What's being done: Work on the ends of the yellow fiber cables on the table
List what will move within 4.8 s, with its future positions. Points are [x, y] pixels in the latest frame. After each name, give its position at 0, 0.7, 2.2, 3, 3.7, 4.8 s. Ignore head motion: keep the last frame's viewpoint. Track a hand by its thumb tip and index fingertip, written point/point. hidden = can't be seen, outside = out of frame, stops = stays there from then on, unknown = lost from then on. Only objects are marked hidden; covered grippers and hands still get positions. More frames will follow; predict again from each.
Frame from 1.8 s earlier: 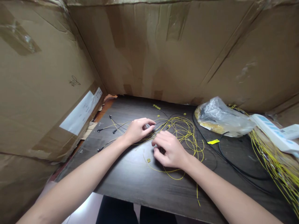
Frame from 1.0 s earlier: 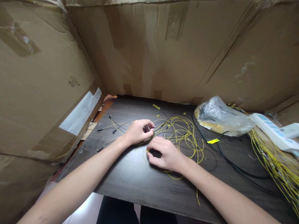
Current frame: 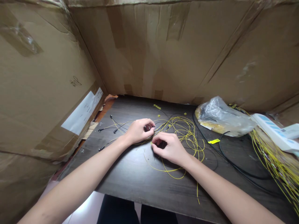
small yellow ring: [152, 142] [158, 129] [159, 129] [159, 129] hidden hidden
left hand: [153, 129]/[154, 128] [155, 129]/[157, 128] [157, 130]/[158, 128] [158, 132]/[158, 131] stops
right hand: [154, 144]/[154, 147] [159, 131]/[159, 130] [159, 130]/[158, 130] [160, 129]/[159, 132] [160, 128]/[163, 138] [160, 128]/[164, 139]

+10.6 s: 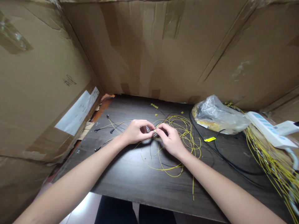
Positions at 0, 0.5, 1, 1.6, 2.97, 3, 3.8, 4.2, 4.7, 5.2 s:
left hand: [154, 133]/[155, 131] [154, 132]/[155, 131] [155, 133]/[155, 131] [154, 133]/[155, 131] [155, 128]/[156, 127] [155, 127]/[157, 127] [154, 129]/[157, 127] [152, 129]/[157, 124] [152, 130]/[155, 128] [152, 131]/[157, 129]
right hand: [156, 129]/[157, 134] [156, 129]/[157, 134] [156, 129]/[157, 135] [156, 131]/[157, 133] [156, 130]/[158, 130] [155, 130]/[157, 130] [156, 130]/[158, 129] [155, 131]/[154, 126] [155, 132]/[152, 130] [154, 133]/[151, 131]

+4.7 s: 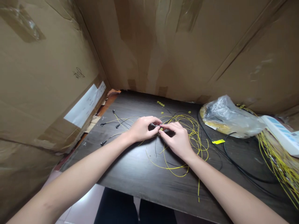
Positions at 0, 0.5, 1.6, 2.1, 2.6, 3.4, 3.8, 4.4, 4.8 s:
left hand: [158, 128]/[162, 125] [158, 129]/[163, 127] [159, 128]/[163, 126] [158, 127]/[164, 123] [161, 127]/[163, 126] [160, 126]/[163, 126] [159, 126]/[162, 125] [158, 126]/[164, 120] [159, 126]/[163, 124]

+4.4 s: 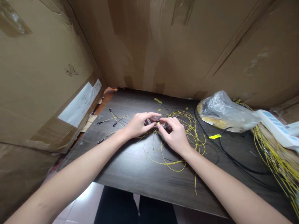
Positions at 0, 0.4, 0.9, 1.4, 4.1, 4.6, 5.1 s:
yellow fiber cable with black connector: [157, 121] [158, 122] [157, 121] [154, 123] hidden [272, 200] hidden
left hand: [155, 123]/[161, 117] [156, 123]/[160, 121] [156, 123]/[158, 122] [148, 121]/[145, 123] unknown

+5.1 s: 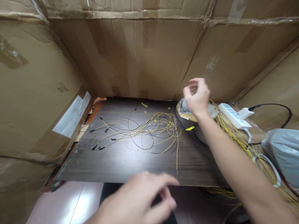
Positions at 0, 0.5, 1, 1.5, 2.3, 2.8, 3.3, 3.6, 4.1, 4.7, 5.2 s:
yellow fiber cable with black connector: [149, 129] [149, 129] [149, 129] [149, 129] [147, 129] [137, 128] [146, 104] [158, 87] [166, 98] [149, 125] [151, 127]
left hand: [177, 212]/[183, 195] [142, 125]/[143, 121] [130, 118]/[126, 116] [132, 121]/[130, 121] [137, 122]/[141, 119] [134, 109]/[133, 110] [112, 105]/[111, 105] [108, 109]/[106, 108] [104, 110]/[102, 109] [102, 107]/[101, 107] [107, 105]/[107, 107]
right hand: [189, 90]/[190, 83] [180, 118]/[181, 126] [165, 123]/[170, 132] [137, 109]/[135, 108] [141, 119]/[140, 119] [130, 134]/[135, 136] [151, 101]/[159, 104] [203, 46]/[197, 61] [254, 57]/[244, 71] [179, 99]/[182, 105] [161, 126]/[163, 126]

